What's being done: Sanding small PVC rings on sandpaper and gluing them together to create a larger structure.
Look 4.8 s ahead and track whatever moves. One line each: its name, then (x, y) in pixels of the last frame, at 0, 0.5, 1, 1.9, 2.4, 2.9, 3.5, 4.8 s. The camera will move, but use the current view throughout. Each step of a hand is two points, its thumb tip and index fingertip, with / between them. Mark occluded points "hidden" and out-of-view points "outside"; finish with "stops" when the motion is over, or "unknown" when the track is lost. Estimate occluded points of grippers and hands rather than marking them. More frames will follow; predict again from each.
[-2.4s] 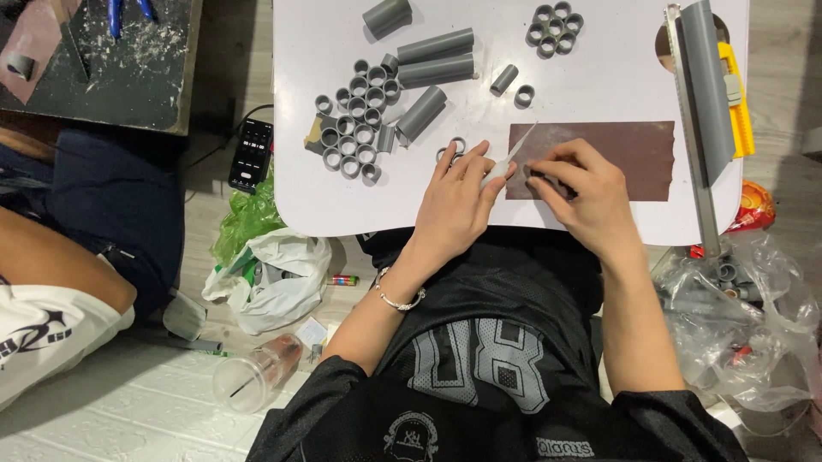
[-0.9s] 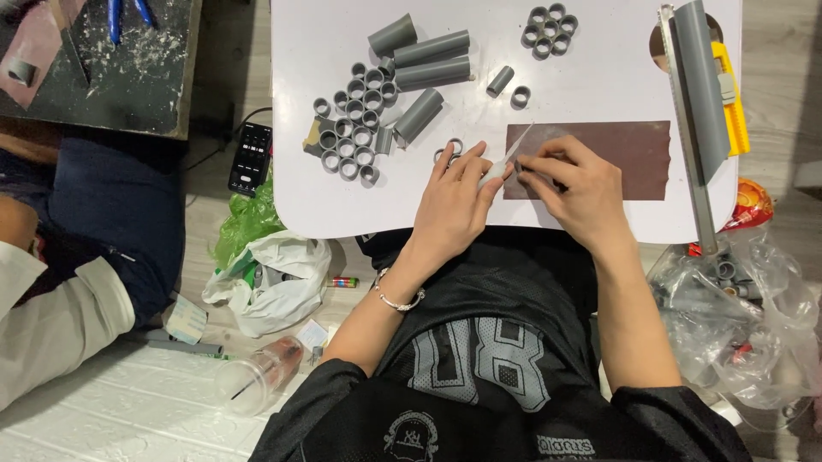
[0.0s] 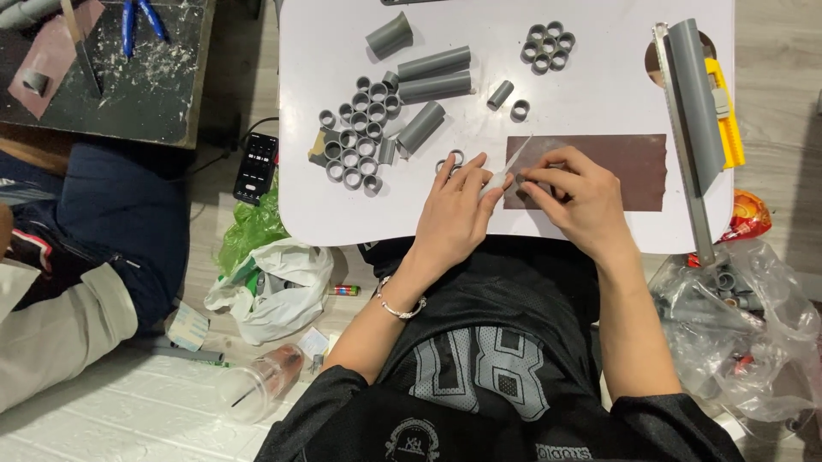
white glue bottle with thin nozzle: (496, 182) (496, 180) (496, 178) (494, 179) (457, 161) (471, 142) (474, 165) (484, 174)
small grey PVC ring: (521, 181) (528, 178) (536, 171) (529, 167) (507, 148) (509, 146) (522, 149) (526, 165)
left hand: (503, 189)/(491, 189) (503, 189)/(491, 187) (504, 188)/(493, 184) (498, 191)/(492, 184) (464, 170)/(457, 159) (466, 156)/(461, 154) (477, 182)/(476, 170) (490, 184)/(480, 181)
right hand: (529, 181)/(526, 177) (526, 180)/(525, 165) (532, 173)/(535, 156) (534, 177)/(526, 163) (507, 157)/(509, 139) (507, 152)/(517, 137) (510, 161)/(514, 140) (524, 167)/(524, 153)

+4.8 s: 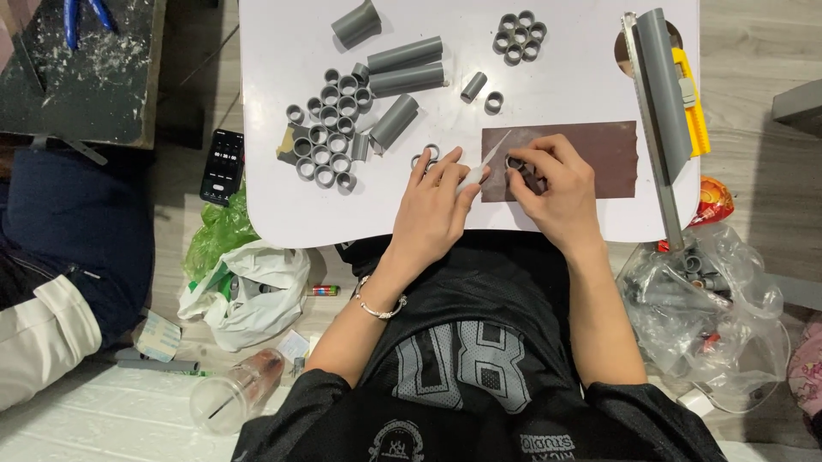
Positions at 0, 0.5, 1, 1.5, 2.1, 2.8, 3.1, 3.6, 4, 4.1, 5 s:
white glue bottle with thin nozzle: (474, 175) (473, 174) (476, 160) (478, 159) (478, 161) (448, 148) (421, 151) (414, 158) (427, 157) (427, 158) (537, 173)
small grey PVC ring: (515, 164) (517, 160) (515, 143) (516, 118) (525, 73) (514, 88) (531, 88) (479, 141) (455, 154) stops
flower-shaped cluster of grey PVC rings: (426, 159) (426, 159) (426, 159) (426, 159) (426, 159) (426, 159) (426, 159) (426, 159) (426, 159) (426, 159) (445, 163)
left hand: (480, 184)/(470, 181) (481, 185)/(469, 179) (482, 172)/(470, 168) (484, 169)/(472, 167) (486, 172)/(473, 166) (448, 157)/(458, 159) (426, 156)/(434, 149) (421, 163)/(422, 154) (433, 168)/(432, 154) (433, 168)/(433, 153) (464, 179)/(456, 149)
right hand: (513, 166)/(512, 152) (515, 169)/(512, 154) (514, 155)/(511, 141) (520, 125)/(515, 114) (527, 114)/(525, 74) (503, 163)/(501, 145) (532, 104)/(539, 72) (485, 150)/(484, 132) (479, 164)/(465, 148) (486, 162)/(471, 142) (538, 183)/(539, 163)

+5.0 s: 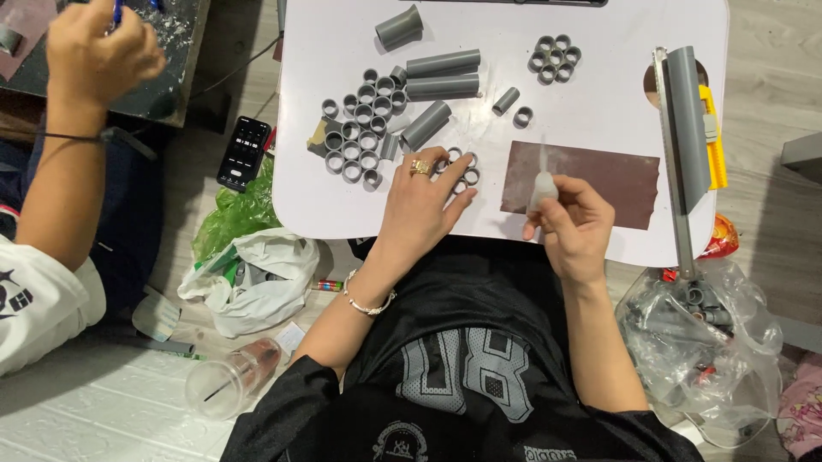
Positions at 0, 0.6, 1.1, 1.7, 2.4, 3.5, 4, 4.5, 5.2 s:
white glue bottle with thin nozzle: (543, 190) (570, 186) (569, 183) (549, 176) (543, 176) (530, 179) stops
left hand: (472, 188)/(468, 158) (480, 191)/(467, 178) (472, 187)/(461, 157) (474, 200)/(469, 165) stops
right hand: (544, 200)/(547, 180) (584, 188)/(568, 176) (585, 182)/(567, 169) (555, 166)/(542, 166) (550, 164)/(536, 163) (535, 171)/(524, 170) (532, 168)/(520, 168) stops

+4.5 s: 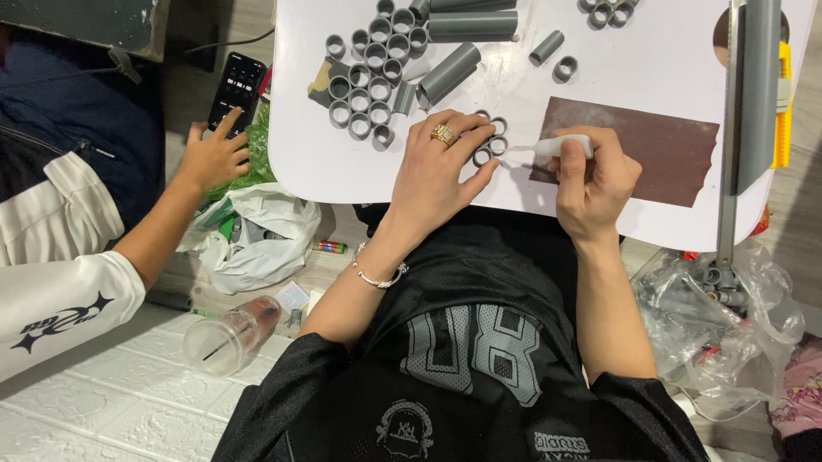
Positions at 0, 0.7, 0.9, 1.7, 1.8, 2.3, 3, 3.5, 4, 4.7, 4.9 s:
white glue bottle with thin nozzle: (563, 146) (561, 145) (564, 144) (595, 136) (599, 135) (607, 135) (607, 134) (606, 134) (606, 135) (604, 135) (598, 134)
small grey PVC ring: (498, 126) (498, 126) (498, 126) (499, 127) (501, 126) (508, 137) (508, 138) (506, 151) (504, 160) (516, 153) (516, 153)
flower-shaped cluster of grey PVC rings: (484, 137) (484, 137) (484, 137) (484, 138) (485, 138) (491, 142) (489, 143) (487, 148) (486, 163) (501, 158) (501, 158)
left hand: (494, 161)/(494, 130) (495, 160)/(495, 129) (498, 162)/(494, 128) (492, 168)/(494, 134) (491, 168)/(495, 134) (486, 170)/(507, 123) (515, 162)/(475, 122) (496, 167)/(478, 133) (484, 192)/(466, 160) stops
right hand: (572, 133)/(555, 133) (570, 130)/(552, 132) (572, 129)/(555, 131) (616, 122)/(587, 125) (623, 122)/(591, 124) (634, 121)/(600, 123) (633, 120)/(601, 122) (634, 121)/(602, 122) (634, 121)/(602, 122) (631, 121)/(600, 123) (622, 118)/(593, 123)

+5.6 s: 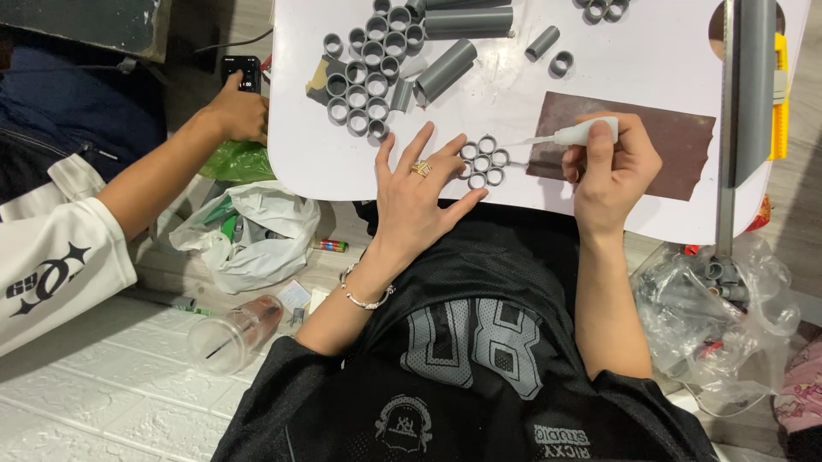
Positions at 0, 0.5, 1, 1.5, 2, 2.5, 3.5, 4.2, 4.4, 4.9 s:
white glue bottle with thin nozzle: (583, 133) (567, 138) (586, 107) (600, 85) (588, 109) (578, 159) (571, 159) (546, 169) stops
left hand: (489, 188)/(462, 170) (487, 187)/(466, 171) (490, 169)/(477, 148) (493, 163)/(479, 143) (489, 165)/(473, 146) (487, 185)/(473, 170) stops
right hand: (603, 117)/(577, 124) (584, 116)/(561, 126) (624, 95)/(588, 114) (613, 98)/(591, 108) (603, 104)/(581, 108) (596, 143)/(574, 145) (588, 140)/(564, 147) (551, 158)/(540, 158) stops

